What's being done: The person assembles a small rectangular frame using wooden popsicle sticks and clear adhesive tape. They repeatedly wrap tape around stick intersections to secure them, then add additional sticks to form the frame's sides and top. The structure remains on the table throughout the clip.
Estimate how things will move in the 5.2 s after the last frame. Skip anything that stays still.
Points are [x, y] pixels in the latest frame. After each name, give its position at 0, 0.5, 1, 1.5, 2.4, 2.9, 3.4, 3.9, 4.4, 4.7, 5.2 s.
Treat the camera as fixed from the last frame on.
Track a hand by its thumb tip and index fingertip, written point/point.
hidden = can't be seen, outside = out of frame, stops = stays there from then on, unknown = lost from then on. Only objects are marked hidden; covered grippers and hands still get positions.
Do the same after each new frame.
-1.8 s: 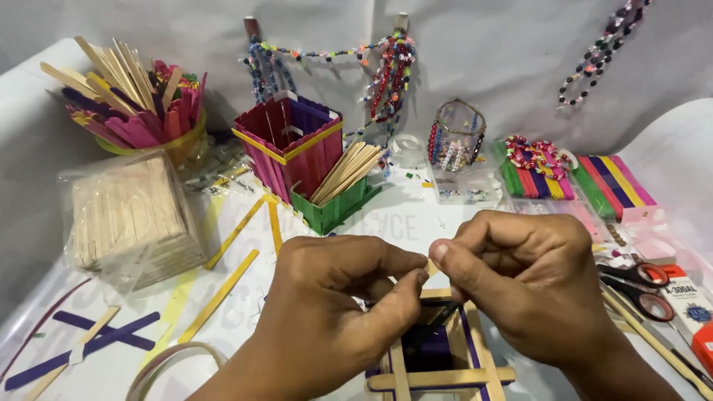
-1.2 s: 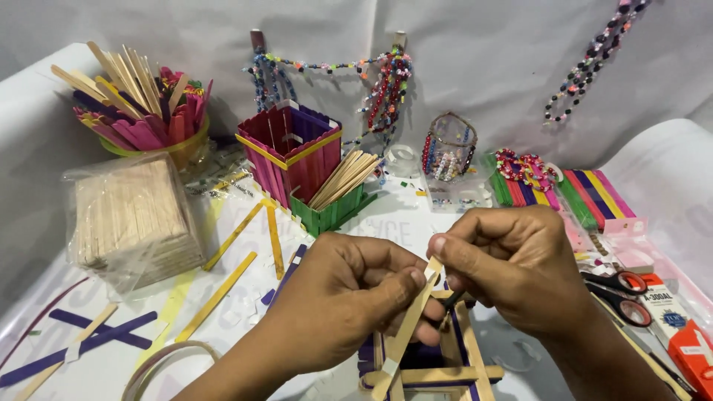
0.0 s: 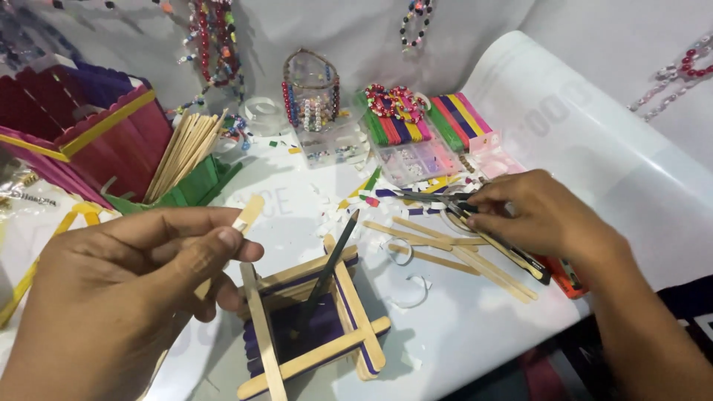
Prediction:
plain wooden popsicle stick with white tape: [221, 258] [243, 235] [246, 245] [266, 254] [268, 251] [285, 267] [276, 265] [282, 267] [287, 272] [288, 272] [291, 279]
cream and black craft knife: [507, 247] [474, 212] [349, 189] [126, 190] [275, 83] [342, 263] [227, 288] hidden hidden hidden hidden
left hand: [235, 230]/[248, 229] [243, 235]/[251, 245] [244, 247]/[251, 251] [264, 254]/[270, 270] [266, 250]/[279, 267] [279, 263]/[287, 286] [279, 260]/[281, 288] [279, 269]/[289, 286] [291, 279]/[292, 301] [288, 280]/[289, 303] [283, 287]/[293, 304]
right hand: [471, 223]/[471, 212] [483, 215]/[474, 208] [363, 129]/[329, 127] [306, 26]/[284, 82] [389, 107]/[371, 115] [350, 254]/[306, 236] [320, 277]/[298, 254] [324, 274]/[295, 257] [336, 280]/[301, 263] [343, 276]/[307, 263] [345, 288]/[307, 269]

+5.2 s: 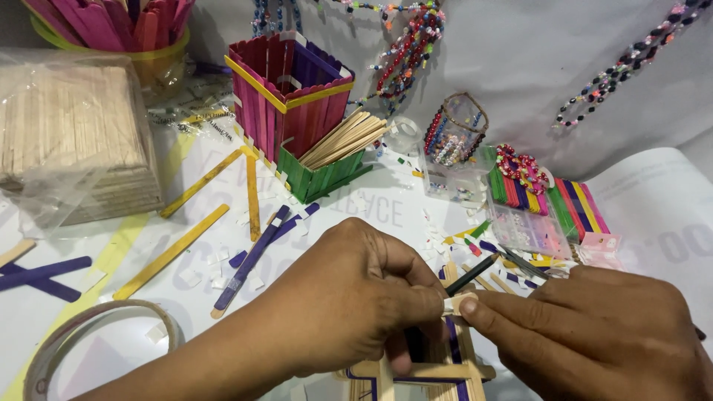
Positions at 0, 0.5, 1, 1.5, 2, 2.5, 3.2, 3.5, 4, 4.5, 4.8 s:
plain wooden popsicle stick with white tape: [448, 305] [446, 299] [448, 300] [453, 304] [455, 307] [455, 311] [454, 307] [453, 310] [451, 312] [451, 322] [451, 325]
left hand: [441, 309]/[444, 330] [437, 312]/[443, 327] [440, 308]/[443, 329] [445, 315]/[445, 326] [452, 315]/[446, 334] [453, 317]/[449, 341] [441, 315]/[451, 340] [442, 311]/[448, 341] [445, 313]/[445, 337] [432, 346]/[448, 352] [432, 351]/[443, 357]
right hand: [498, 338]/[469, 303] [499, 326]/[468, 294] [503, 328]/[473, 297] [505, 328]/[479, 299] [509, 333]/[482, 300] [508, 332]/[485, 305] [510, 341]/[484, 306] [509, 348]/[482, 310] [510, 337]/[482, 309] [509, 351]/[485, 317] [508, 353]/[486, 318]

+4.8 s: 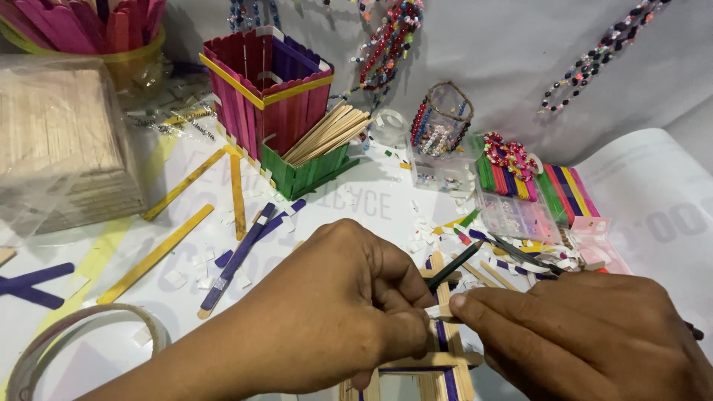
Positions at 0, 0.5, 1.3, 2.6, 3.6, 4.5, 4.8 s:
cream and black craft knife: hidden [449, 321] [469, 315] [471, 318] [451, 306] [444, 314] [447, 320]
left hand: [413, 338]/[425, 344] [424, 307]/[423, 336] [432, 313]/[434, 327] [426, 303]/[435, 326] [423, 307]/[430, 329] [422, 312]/[431, 333] [436, 309]/[428, 336]
right hand: [489, 337]/[467, 304] [491, 332]/[469, 301] [500, 320]/[479, 296] [497, 326]/[475, 297] [473, 324]/[464, 293] [474, 329]/[459, 301] [507, 356]/[463, 303]

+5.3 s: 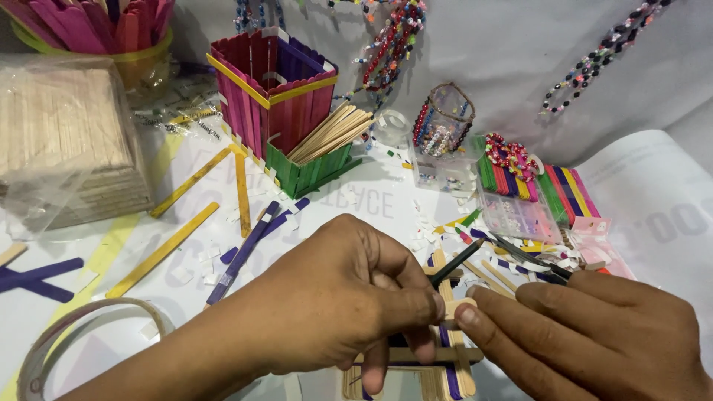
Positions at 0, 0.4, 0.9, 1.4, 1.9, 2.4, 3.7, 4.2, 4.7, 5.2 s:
plain wooden popsicle stick with white tape: [448, 310] [448, 312] [445, 313] [444, 313] [443, 315] [433, 307] [477, 334] [401, 253] [419, 237] [438, 346]
cream and black craft knife: hidden hidden hidden hidden hidden [551, 373] [546, 288] [590, 220] [549, 282] [589, 353]
left hand: [445, 308]/[428, 337] [432, 312]/[422, 340] [427, 315]/[421, 338] [429, 316]/[421, 342] [428, 316]/[425, 343] [415, 314]/[425, 342] [466, 337]/[427, 354] [407, 223]/[389, 218] [431, 224]/[412, 223] [460, 364]/[461, 351]
right hand: [499, 332]/[468, 314] [501, 325]/[472, 319] [521, 347]/[479, 320] [520, 334]/[473, 313] [519, 357]/[498, 314] [453, 321]/[444, 301] [471, 297]/[478, 298] [513, 256]/[511, 235] [444, 303]/[449, 313] [514, 305]/[473, 276]

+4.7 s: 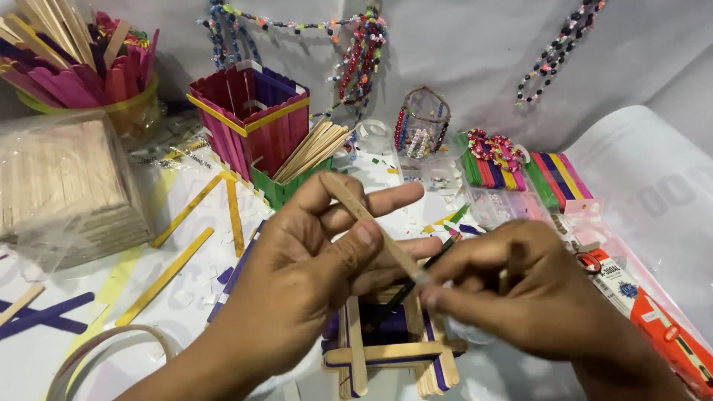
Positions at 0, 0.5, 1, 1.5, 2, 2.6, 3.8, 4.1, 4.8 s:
plain wooden popsicle stick with white tape: [381, 238] [410, 337] [418, 326] [420, 341] [425, 367] [434, 363] [436, 360] [444, 335] [428, 301]
cream and black craft knife: [513, 267] [542, 329] [523, 267] [527, 262] [536, 274] [554, 273] [556, 283] [550, 299] [512, 292]
left hand: [375, 226]/[363, 228] [432, 352]/[436, 340] [441, 336]/[440, 331] [439, 327]/[439, 318] [439, 349]/[437, 356] [447, 346]/[452, 351] [448, 328]/[438, 344] [437, 328]/[432, 335] [421, 297]/[419, 317]
right hand: [420, 298]/[425, 306] [471, 291]/[437, 269] [446, 298]/[442, 277] [448, 284]/[449, 274] [444, 331]/[444, 318] [452, 326]/[456, 317] [466, 309]/[458, 287] [465, 324]/[455, 300] [441, 278]/[445, 298]

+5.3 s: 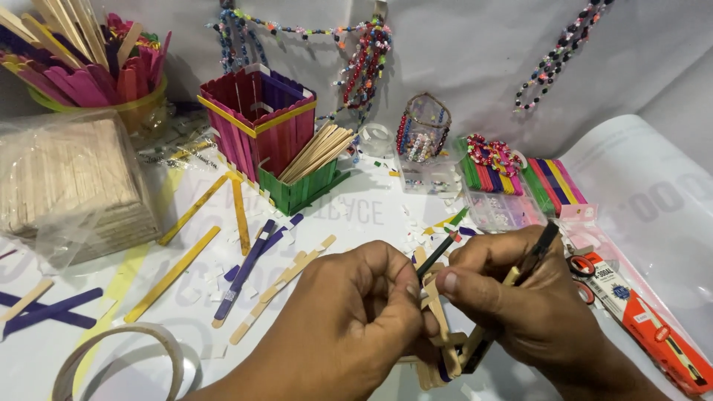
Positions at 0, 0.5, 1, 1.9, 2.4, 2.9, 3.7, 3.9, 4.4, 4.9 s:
plain wooden popsicle stick with white tape: [427, 296] [423, 287] [411, 282] [377, 272] [382, 286] [389, 292] stops
cream and black craft knife: [508, 292] [507, 295] [518, 274] [450, 223] [561, 286] [488, 292] [405, 289] [406, 289] [408, 291] [406, 298]
left hand: [416, 289]/[416, 307] [418, 276]/[424, 291] [412, 276]/[417, 315] [391, 252]/[394, 294] [385, 275]/[383, 305] [379, 292]/[386, 323] [371, 295]/[379, 326] [367, 298]/[379, 328] [371, 300]/[377, 329] [375, 305]/[386, 328]
right hand: [442, 278]/[462, 302] [448, 259]/[469, 292] [478, 243]/[452, 255] [431, 189]/[414, 197] [535, 240]/[533, 287] [439, 290]/[408, 248] [430, 308]/[399, 275] [428, 304]/[405, 279] [423, 305]/[408, 283] [420, 321]/[406, 289]

